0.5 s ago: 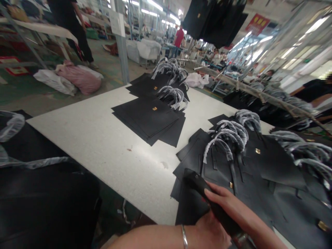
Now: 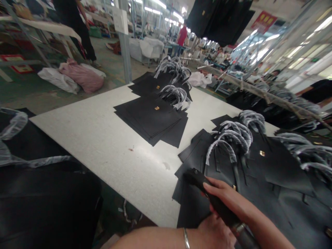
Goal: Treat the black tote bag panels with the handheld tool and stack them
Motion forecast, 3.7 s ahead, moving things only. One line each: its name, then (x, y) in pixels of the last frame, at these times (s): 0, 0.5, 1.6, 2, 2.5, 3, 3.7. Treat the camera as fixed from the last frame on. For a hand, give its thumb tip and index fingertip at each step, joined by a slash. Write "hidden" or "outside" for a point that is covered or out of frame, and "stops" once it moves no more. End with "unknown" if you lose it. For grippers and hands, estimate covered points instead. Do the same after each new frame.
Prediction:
black handheld tool with hose: (213, 197) (207, 189) (213, 208) (212, 204) (210, 201) (208, 197) (202, 191)
left hand: (237, 245)/(236, 234) (235, 238)/(239, 237) (190, 176)/(187, 176) (189, 177)/(186, 177) (187, 208)/(183, 205) stops
right hand: (201, 183)/(197, 182) (200, 176)/(198, 169) (209, 202)/(205, 188) (209, 203)/(205, 189) (200, 191)/(195, 182) (202, 191)/(196, 181) (195, 181)/(192, 172)

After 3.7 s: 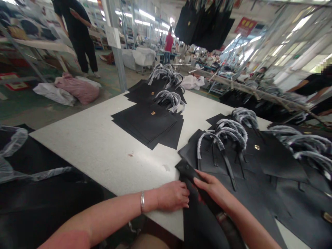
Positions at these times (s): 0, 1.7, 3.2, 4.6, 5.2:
black handheld tool with hose: (201, 188) outside outside outside (263, 234)
black tote bag panel with gold clasp: (218, 216) (197, 208) (195, 207) (204, 221) (203, 223)
left hand: (189, 208)/(182, 204) outside (259, 247)/(266, 240) (221, 189)/(222, 177) (222, 193)/(228, 191)
right hand: (193, 179)/(191, 170) outside outside (284, 239)/(271, 224) (261, 220)/(249, 205)

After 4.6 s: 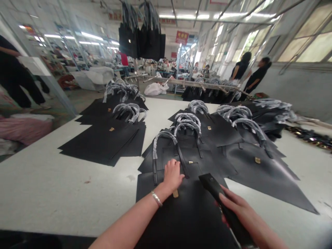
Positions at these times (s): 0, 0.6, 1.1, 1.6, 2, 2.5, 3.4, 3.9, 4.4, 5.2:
black handheld tool with hose: (223, 203) (208, 197) (236, 209) (276, 226) (226, 207) (219, 200) (182, 203) (190, 182) (216, 198) (215, 192)
black tote bag panel with gold clasp: (179, 211) (179, 214) (252, 205) (188, 217) (189, 208) (184, 202) (180, 212) (180, 215) (183, 216) (184, 217)
left hand: (183, 175)/(181, 165) (183, 178)/(188, 175) (231, 155)/(230, 144) (156, 156)/(156, 151) (193, 218)/(198, 203) (187, 214)/(199, 202) (196, 227)/(200, 217) (197, 229)/(196, 213) stops
right hand: (218, 193)/(216, 186) (201, 186)/(200, 178) unknown

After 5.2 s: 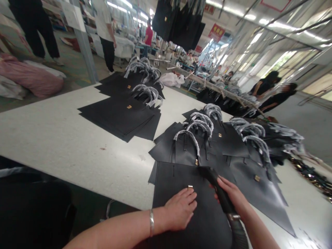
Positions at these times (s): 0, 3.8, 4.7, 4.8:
black handheld tool with hose: (220, 192) hidden (252, 226) (251, 221)
black tote bag panel with gold clasp: (187, 204) (134, 136) stops
black tote bag panel with gold clasp: hidden (188, 191) (195, 213) (195, 210)
left hand: (196, 216)/(198, 203) (188, 157)/(186, 148) (206, 221)/(212, 209) (206, 222)/(212, 209)

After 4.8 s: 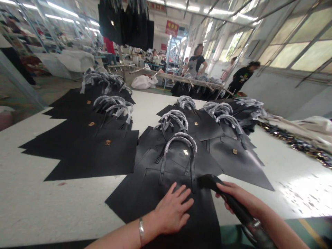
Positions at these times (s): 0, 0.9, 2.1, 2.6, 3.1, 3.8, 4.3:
black handheld tool with hose: (229, 199) (207, 189) (184, 190) (163, 183) (184, 183) (166, 197) (165, 195)
black tote bag panel with gold clasp: (179, 211) (178, 210) (180, 205) (182, 197) (181, 208) (177, 209) (171, 212)
left hand: (191, 218)/(195, 202) (192, 216)/(195, 199) (199, 211)/(197, 206) (200, 210)/(196, 209) (183, 197)/(184, 193) (153, 179)/(150, 178) (152, 221)/(155, 214)
right hand: (215, 183)/(216, 190) (193, 173)/(195, 178) (174, 185)/(173, 182) (150, 176)/(153, 170) (175, 183)/(182, 173) (161, 200)/(163, 186) (155, 191)/(157, 184)

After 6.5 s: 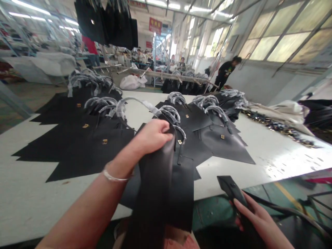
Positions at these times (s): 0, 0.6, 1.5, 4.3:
black handheld tool with hose: (240, 206) (215, 200) (204, 188) hidden
black tote bag panel with gold clasp: (153, 187) (171, 206) (170, 201) (96, 149)
left hand: (174, 137)/(168, 137) (180, 189)/(181, 181) (180, 191)/(181, 183) (98, 146)/(83, 135)
right hand: (233, 199)/(234, 191) (204, 190)/(203, 183) (195, 180)/(195, 172) unknown

